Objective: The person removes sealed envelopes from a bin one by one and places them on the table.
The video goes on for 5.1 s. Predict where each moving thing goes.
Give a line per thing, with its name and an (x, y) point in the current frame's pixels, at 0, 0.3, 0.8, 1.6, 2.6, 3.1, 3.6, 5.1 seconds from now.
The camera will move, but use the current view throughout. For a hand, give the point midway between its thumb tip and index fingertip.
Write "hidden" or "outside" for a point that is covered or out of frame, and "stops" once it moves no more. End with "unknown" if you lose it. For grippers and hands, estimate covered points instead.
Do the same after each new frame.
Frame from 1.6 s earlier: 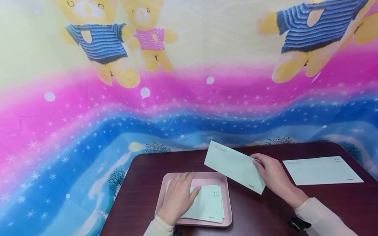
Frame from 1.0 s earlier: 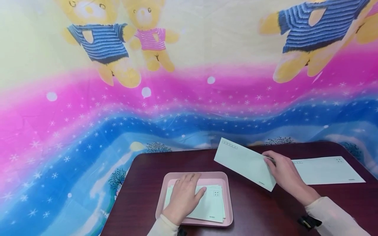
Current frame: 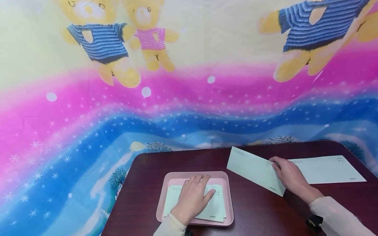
left hand: (214, 184) (216, 185) (218, 185) (218, 185) (224, 184) (228, 183) (225, 182) (209, 182)
right hand: (274, 164) (274, 165) (272, 162) (269, 162) (269, 163) (266, 160) (257, 163) (238, 176)

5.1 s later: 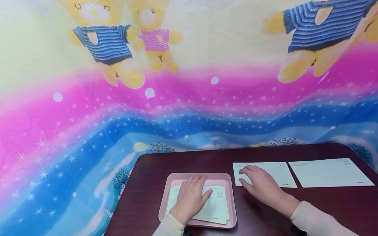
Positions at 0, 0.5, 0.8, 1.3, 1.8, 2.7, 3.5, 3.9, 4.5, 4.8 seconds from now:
pale green envelope: (205, 206) (205, 206) (205, 206) (205, 206) (205, 206) (199, 203) (200, 199) (200, 197) (201, 193) (202, 191)
left hand: (211, 183) (207, 186) (202, 188) (196, 191) (192, 192) (188, 194) (187, 194) (185, 193) (184, 190) (185, 190)
right hand: (242, 178) (233, 189) (227, 195) (216, 203) (215, 207) (213, 204) (214, 193) (214, 189) (213, 185) (213, 182)

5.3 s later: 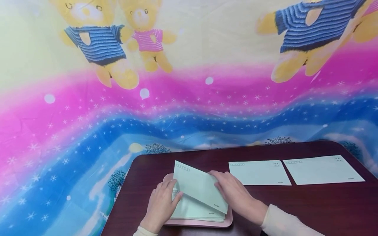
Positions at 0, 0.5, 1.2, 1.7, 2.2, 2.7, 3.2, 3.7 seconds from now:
pale green envelope: (200, 186) (205, 186) (217, 184) (227, 184) (238, 185) (250, 184) (262, 185) (275, 190)
left hand: (181, 188) (183, 187) (189, 185) (194, 185) (198, 187) (204, 187) (211, 189) (217, 190)
right hand: (214, 180) (220, 180) (234, 177) (245, 177) (256, 179) (270, 179) (283, 181) (297, 184)

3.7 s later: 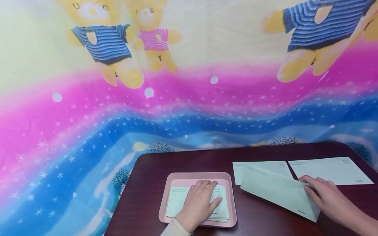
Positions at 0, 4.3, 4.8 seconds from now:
left hand: (221, 191) (251, 207) (253, 206)

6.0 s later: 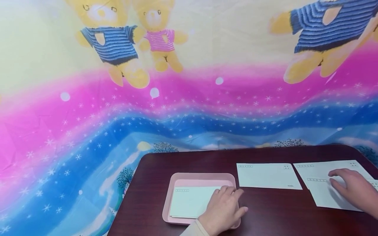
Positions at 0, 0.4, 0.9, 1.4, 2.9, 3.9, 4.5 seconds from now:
left hand: (247, 200) (242, 199) (235, 198) (228, 196) (211, 196) (201, 195) (196, 195)
right hand: (334, 179) (323, 180) (308, 182) (299, 187) (268, 201) (248, 198) (233, 201)

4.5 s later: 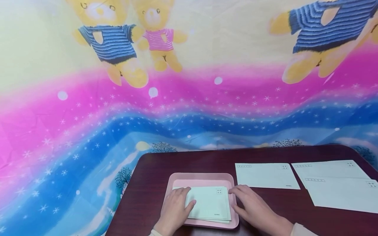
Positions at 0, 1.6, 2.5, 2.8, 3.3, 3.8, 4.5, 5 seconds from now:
pale green envelope: (201, 203) (204, 201) (207, 188) (212, 182) (221, 178) (230, 175) (251, 173) (264, 173)
left hand: (194, 195) (189, 197) (187, 191) (189, 189) (192, 188) (198, 188) (207, 188) (212, 190)
right hand: (232, 201) (217, 190) (223, 180) (229, 176) (240, 172) (250, 170) (272, 168) (288, 169)

